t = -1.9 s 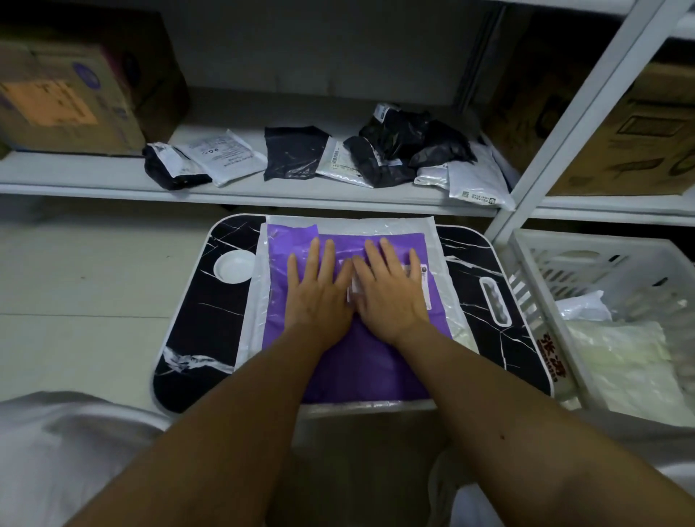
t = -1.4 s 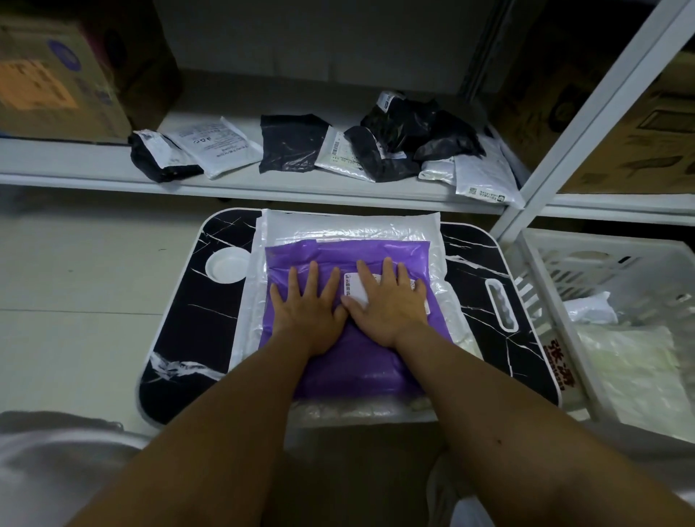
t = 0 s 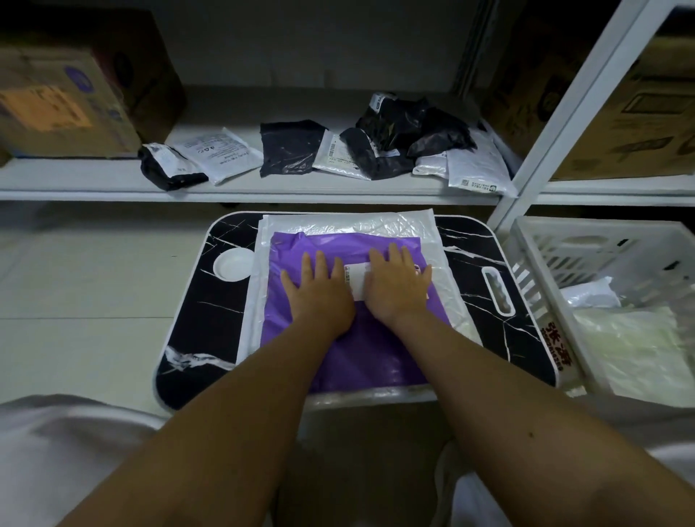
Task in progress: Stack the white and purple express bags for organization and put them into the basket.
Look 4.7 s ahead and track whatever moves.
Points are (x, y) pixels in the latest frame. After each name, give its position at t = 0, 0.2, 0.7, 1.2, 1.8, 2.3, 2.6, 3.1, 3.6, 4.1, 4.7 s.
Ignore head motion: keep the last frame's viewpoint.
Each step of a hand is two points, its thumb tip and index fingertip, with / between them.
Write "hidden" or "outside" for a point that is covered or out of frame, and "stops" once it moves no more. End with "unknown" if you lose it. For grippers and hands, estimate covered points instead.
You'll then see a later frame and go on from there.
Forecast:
left hand: (346, 282)/(336, 253) (358, 313)/(348, 284) (357, 326)/(345, 294) (356, 349)/(331, 315) (354, 301)/(330, 273) (349, 295)/(325, 268) (352, 277)/(346, 246) (350, 281)/(336, 253) (296, 272)/(269, 266) (297, 289)/(258, 306) (263, 287)/(250, 286)
right hand: (370, 272)/(372, 248) (363, 301)/(372, 273) (382, 305)/(390, 277) (363, 336)/(378, 302) (366, 299)/(376, 277) (361, 288)/(376, 272) (353, 273)/(351, 250) (353, 275)/(359, 251) (417, 270)/(431, 260) (412, 286)/(439, 302) (403, 299)/(420, 291)

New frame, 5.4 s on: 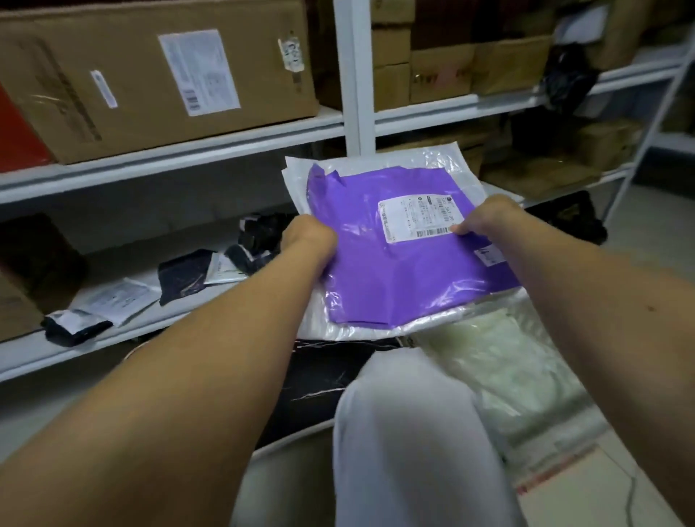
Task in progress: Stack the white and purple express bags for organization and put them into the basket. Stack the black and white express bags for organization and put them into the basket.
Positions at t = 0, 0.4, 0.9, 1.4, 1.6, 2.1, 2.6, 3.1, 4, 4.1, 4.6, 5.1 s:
stack of purple and white express bags: (400, 241) (469, 283) (465, 301) (460, 320) (463, 323) (456, 334) (458, 332) (446, 315) stops
black express bag with white label: (262, 233) (262, 233) (262, 233) (262, 233) (262, 233) (262, 233) (262, 233) (262, 233) (262, 233) (262, 233) (260, 222) (262, 250)
left hand: (317, 237)/(311, 236) (418, 268)/(398, 249) (440, 303)/(436, 305) (428, 323)/(422, 321) (451, 335)/(445, 301) (457, 359)/(440, 322) (453, 346)/(441, 317) (406, 294)/(402, 282) (225, 302)/(224, 293) (225, 303)/(223, 295) (220, 296)/(218, 285) (205, 325)/(200, 308)
right hand: (447, 227)/(472, 219) (523, 267)/(539, 261) (499, 285)/(518, 280) (480, 295)/(492, 284) (445, 304)/(459, 289) (439, 324)/(457, 305) (444, 321)/(458, 309) (437, 292)/(437, 288) (257, 264)/(244, 238) (255, 266)/(245, 239) (252, 242)/(248, 211) (242, 256)/(237, 225)

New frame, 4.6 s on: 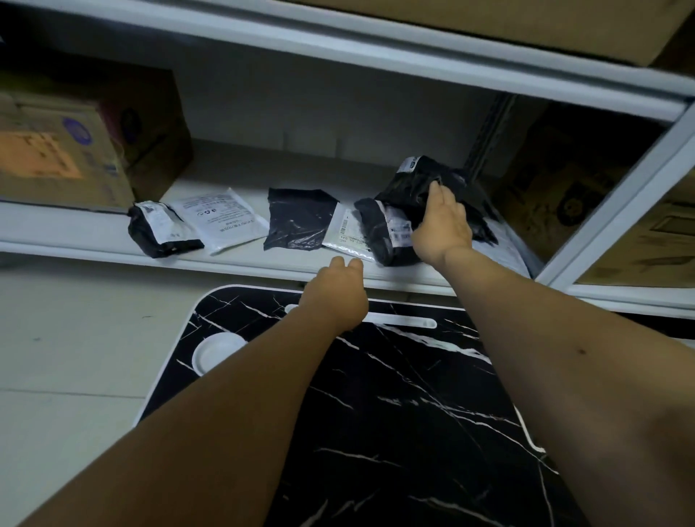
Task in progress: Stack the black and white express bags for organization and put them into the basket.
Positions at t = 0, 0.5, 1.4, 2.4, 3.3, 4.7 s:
black express bag with white label: (418, 192) (432, 244) (364, 385) (346, 387) (355, 407) (352, 416)
left hand: (355, 286)/(353, 266) (352, 353)/(346, 314) (318, 411)/(294, 374) (353, 422)/(343, 380) (302, 365)/(275, 355) (305, 346)/(292, 339)
right hand: (425, 228)/(439, 179) (462, 274)/(469, 213) (455, 432)/(459, 410) (365, 431)/(379, 390) (429, 360)/(436, 359) (370, 382)/(380, 353)

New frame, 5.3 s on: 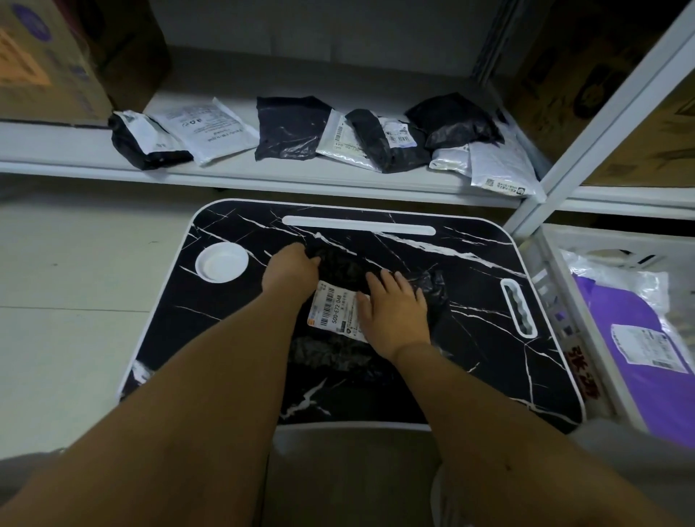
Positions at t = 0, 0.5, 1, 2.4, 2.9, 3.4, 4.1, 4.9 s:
left hand: (316, 256)/(308, 263) (345, 282)/(344, 261) (354, 329)/(328, 294) (330, 337)/(299, 315) (299, 350)/(279, 324) (356, 300)/(355, 258) (390, 235)/(378, 218) (386, 218)/(378, 219)
right hand: (361, 289)/(369, 270) (371, 298)/(381, 257) (369, 324)/(392, 298) (400, 342)/(433, 329) (406, 352)/(422, 331) (369, 299)/(379, 270) (436, 190)/(441, 174) (435, 162)/(435, 136)

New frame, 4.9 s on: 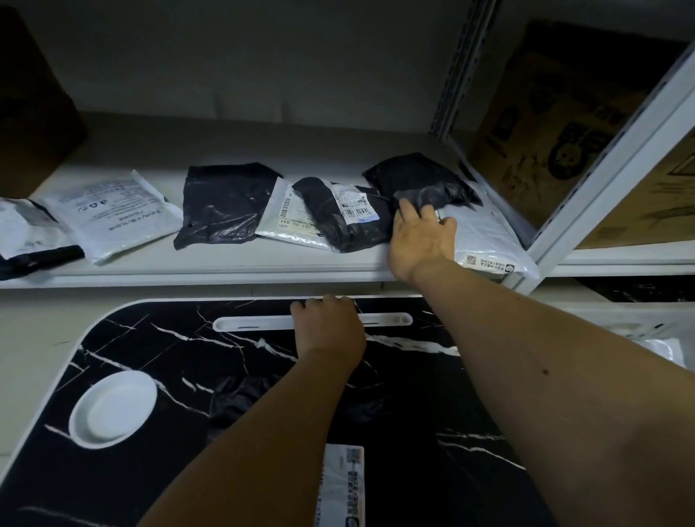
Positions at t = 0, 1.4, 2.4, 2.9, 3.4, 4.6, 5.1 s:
plain black express bag: (419, 185) (311, 497) (344, 460) (336, 450) (336, 441) (342, 434) (335, 452)
left hand: (350, 311)/(341, 309) outside (325, 526)/(305, 446) (338, 448)/(330, 389) (339, 437)/(333, 388) (293, 345)/(277, 364) (251, 369)/(232, 350)
right hand: (403, 238)/(401, 206) outside outside/(344, 485) (345, 456)/(349, 404) (351, 457)/(358, 403) (422, 370)/(415, 379) (419, 374)/(439, 347)

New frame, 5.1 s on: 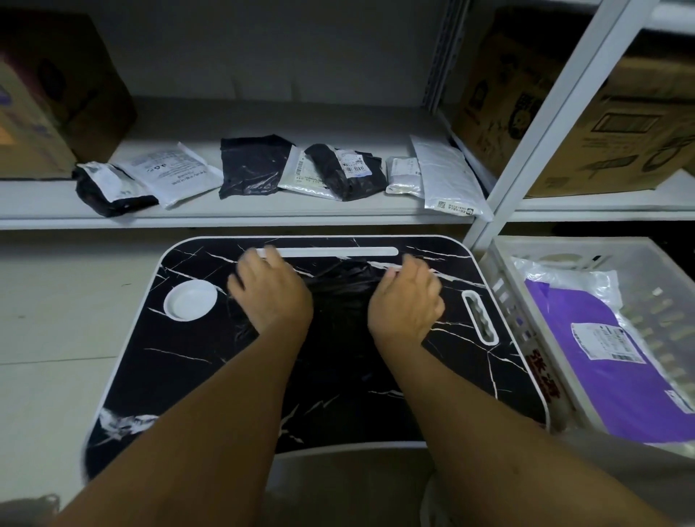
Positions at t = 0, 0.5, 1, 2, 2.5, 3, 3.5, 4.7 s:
plain black express bag: (339, 324) (329, 329) (328, 335) (315, 316) (325, 322) (338, 333) (348, 326) (348, 326)
white express bag: (447, 178) (447, 178) (447, 178) (447, 178) (447, 178) (447, 178) (451, 176) (417, 167)
left hand: (283, 266)/(269, 256) (319, 317)/(303, 294) (328, 346)/(318, 309) (281, 334)/(255, 327) (294, 330)/(265, 301) (338, 301)/(326, 295) (380, 241)/(370, 231) (332, 226)/(318, 217)
right hand: (393, 267)/(408, 254) (342, 314)/(357, 294) (339, 349)/(343, 314) (348, 316)/(360, 284) (355, 326)/(370, 313) (356, 301)/(360, 295) (447, 211)/(466, 190) (486, 208)/(477, 187)

